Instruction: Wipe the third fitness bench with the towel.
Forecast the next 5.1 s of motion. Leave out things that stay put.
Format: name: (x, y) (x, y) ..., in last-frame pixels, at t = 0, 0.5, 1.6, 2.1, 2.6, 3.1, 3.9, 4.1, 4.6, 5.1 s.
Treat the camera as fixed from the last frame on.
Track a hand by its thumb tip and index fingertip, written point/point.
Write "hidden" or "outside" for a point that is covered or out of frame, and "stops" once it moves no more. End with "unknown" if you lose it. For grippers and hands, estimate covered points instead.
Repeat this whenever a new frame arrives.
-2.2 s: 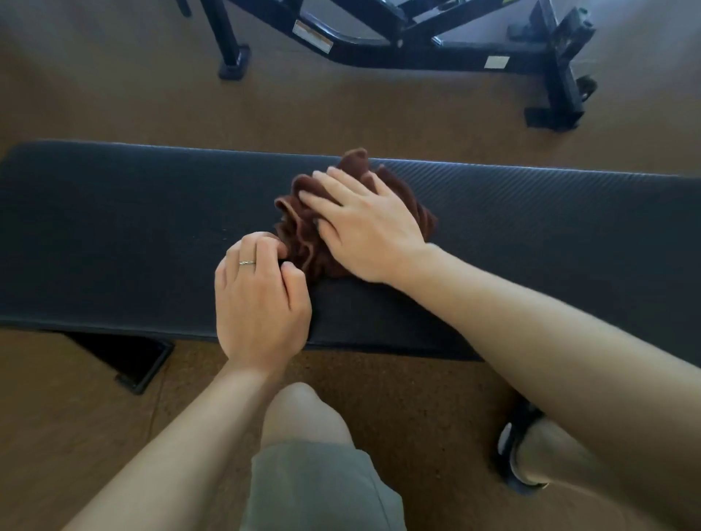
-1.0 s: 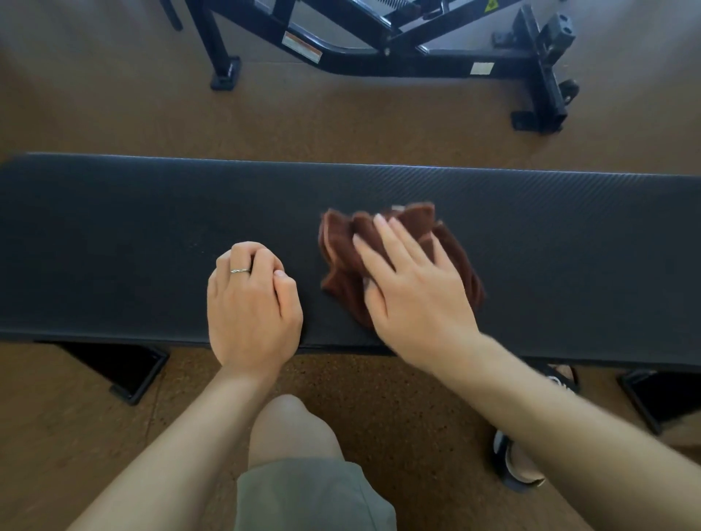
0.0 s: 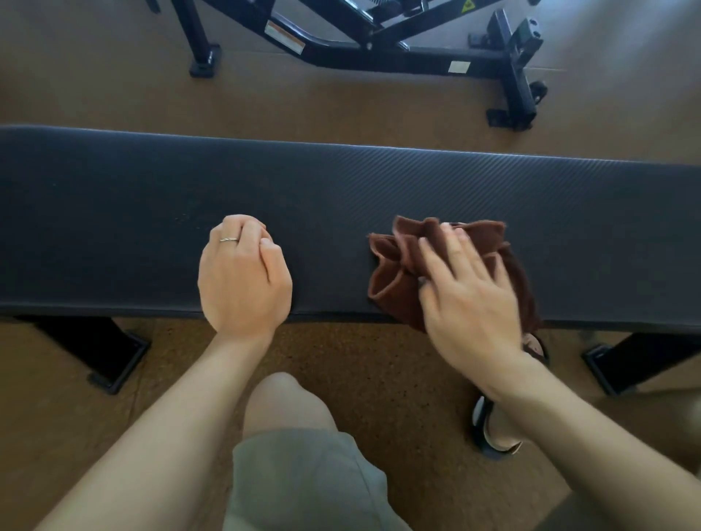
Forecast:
brown towel: (451, 274) (397, 293) (275, 235) (215, 178) (320, 179) (289, 187) (181, 243) (122, 207) (181, 259) (194, 272)
left hand: (256, 240)/(268, 249) (174, 236)/(192, 246) (181, 248)/(188, 250) (179, 249)/(181, 256) (181, 253)/(184, 257) (179, 244)/(186, 252) (30, 269)/(15, 259) (31, 269)/(17, 258) (29, 272)/(16, 259) outside
right hand: (426, 276)/(424, 240) (386, 326)/(355, 288) (241, 238)/(224, 209) (184, 181)/(167, 167) (297, 173)/(282, 152) (273, 189)/(252, 162) (161, 259)/(138, 240) (79, 219)/(56, 198) (146, 281)/(120, 264) (178, 302)/(146, 283)

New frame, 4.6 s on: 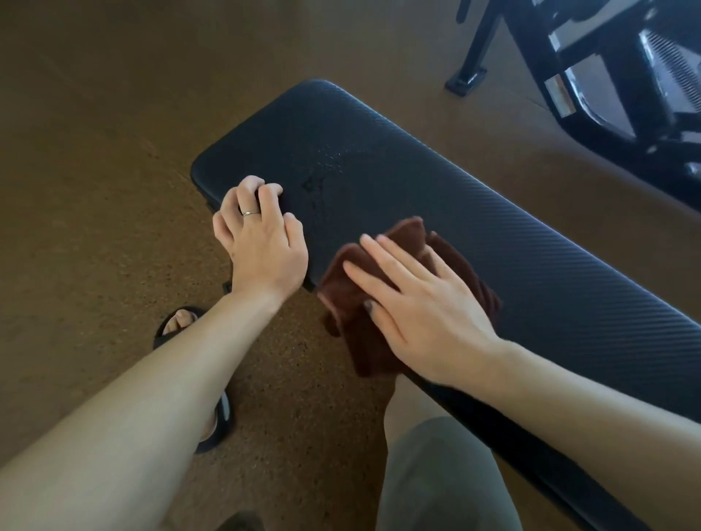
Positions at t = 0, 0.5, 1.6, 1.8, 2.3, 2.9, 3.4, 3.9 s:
brown towel: (405, 293) (408, 313) (334, 257) (297, 225) (265, 138) (339, 189) (249, 138) (347, 132)
left hand: (283, 218)/(279, 198) (221, 181)/(187, 169) (161, 176)/(203, 170) (157, 178)/(206, 176) (194, 157)/(177, 165) (224, 180)/(182, 170) (214, 182)/(179, 168) (221, 181)/(181, 172)
right hand: (369, 296)/(351, 259) (380, 332)/(360, 290) (304, 286)/(286, 245) (257, 239)/(244, 209) (245, 130)/(238, 115) (315, 184)/(302, 160) (217, 134)/(207, 130) (362, 110)/(362, 94)

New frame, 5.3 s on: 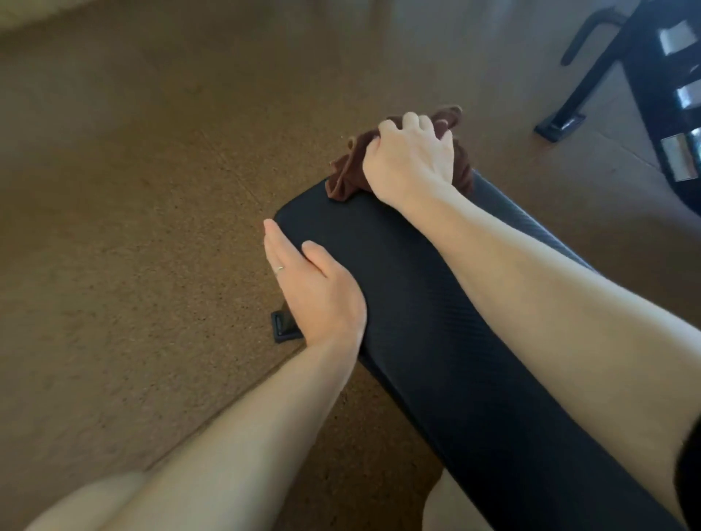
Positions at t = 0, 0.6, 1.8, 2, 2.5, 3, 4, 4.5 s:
brown towel: (399, 159) (339, 247) (314, 248) (379, 325) (306, 199) (407, 164) (315, 206) (531, 317)
left hand: (301, 243)/(261, 221) (278, 200)/(318, 226) (258, 183)/(298, 217) (263, 187)/(297, 214) (251, 190)/(302, 203) (264, 188)/(313, 215) (268, 198)/(303, 197) (266, 206)/(305, 215)
right hand: (379, 137)/(387, 138) (298, 240)/(313, 204) (296, 275)/(271, 238) (364, 357)/(335, 310) (270, 176)/(285, 190) (418, 147)/(428, 136) (281, 196)/(280, 179) (541, 311)/(570, 294)

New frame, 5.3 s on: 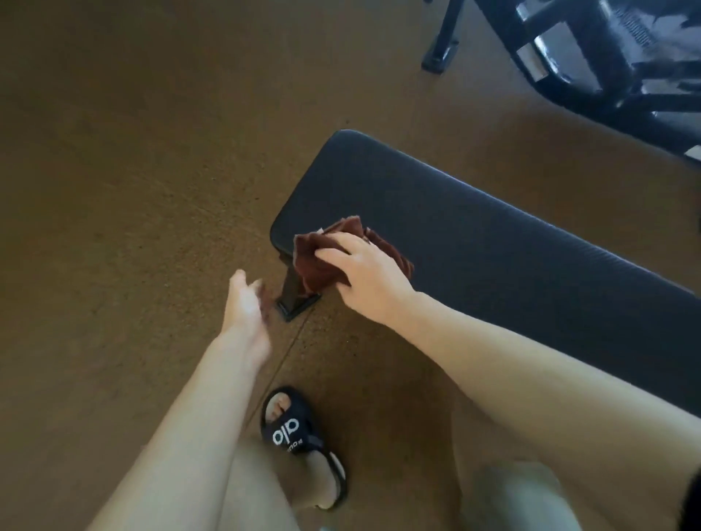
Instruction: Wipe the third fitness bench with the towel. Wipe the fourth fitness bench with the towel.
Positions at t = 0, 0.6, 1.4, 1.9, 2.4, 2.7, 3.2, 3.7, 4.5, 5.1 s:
brown towel: (345, 257) hidden hidden outside outside outside outside outside outside outside

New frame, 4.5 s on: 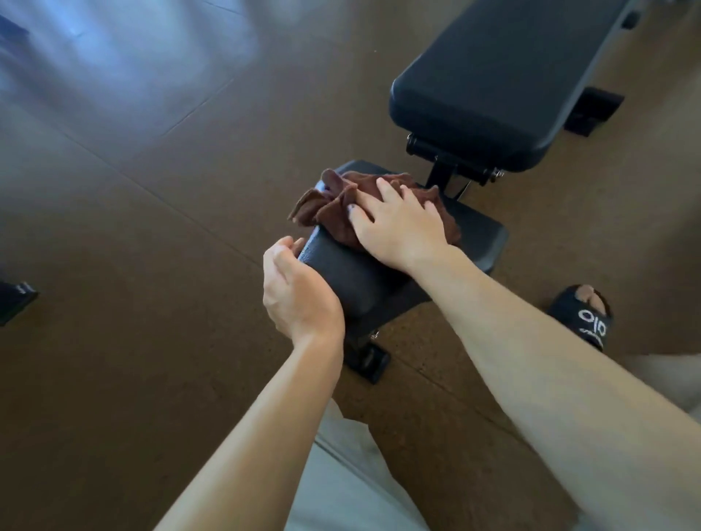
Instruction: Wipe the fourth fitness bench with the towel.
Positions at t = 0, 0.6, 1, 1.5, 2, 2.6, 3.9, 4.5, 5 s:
brown towel: (375, 210) (347, 191) (356, 225) (360, 177) (421, 203) (457, 222) (337, 267) (327, 237) (501, 131)
left hand: (272, 255)/(291, 234) (273, 249)/(286, 231) (271, 253)/(292, 234) (278, 257)/(297, 238) (285, 257)/(297, 237) (283, 256)/(299, 237) (227, 259)/(288, 252) (254, 233)/(279, 237) (469, 135)/(418, 94)
right hand: (354, 203)/(352, 188) (321, 183)/(313, 168) (330, 226)/(316, 206) (369, 166)/(367, 157) (412, 192)/(412, 182) (465, 221)/(460, 210) (304, 299)/(286, 266) (290, 230)/(291, 237) (550, 86)/(495, 85)

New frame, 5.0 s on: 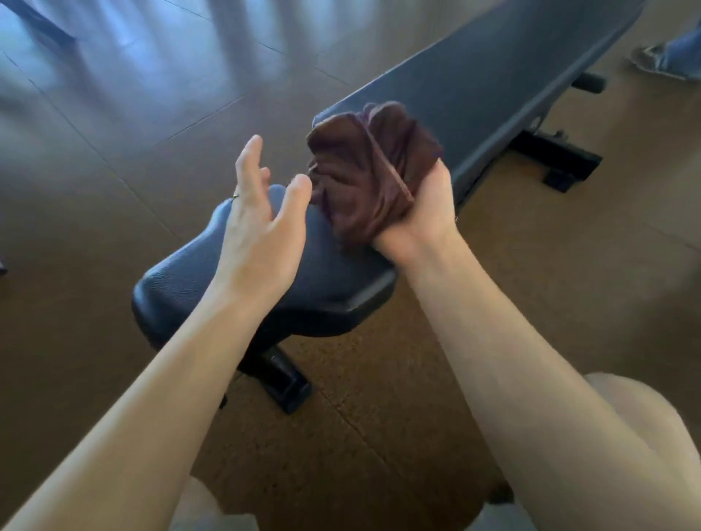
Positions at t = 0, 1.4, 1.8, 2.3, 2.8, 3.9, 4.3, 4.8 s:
brown towel: (370, 173) (393, 126) (389, 112) (409, 112) (444, 107) (433, 141) (389, 105) (381, 92)
left hand: (295, 171)/(255, 128) (413, 118)/(404, 104) (416, 107)/(413, 91) (446, 105)/(444, 89) (481, 101)/(479, 87) (477, 149)/(472, 122) (425, 90)/(415, 77) (390, 76)/(383, 68)
right hand: (410, 135)/(363, 128) (471, 91)/(448, 95) (466, 98)/(448, 106) (513, 89)/(528, 78) (529, 85)/(540, 81) (527, 94)/(532, 85) (515, 90)/(528, 85) (515, 94)/(527, 86)

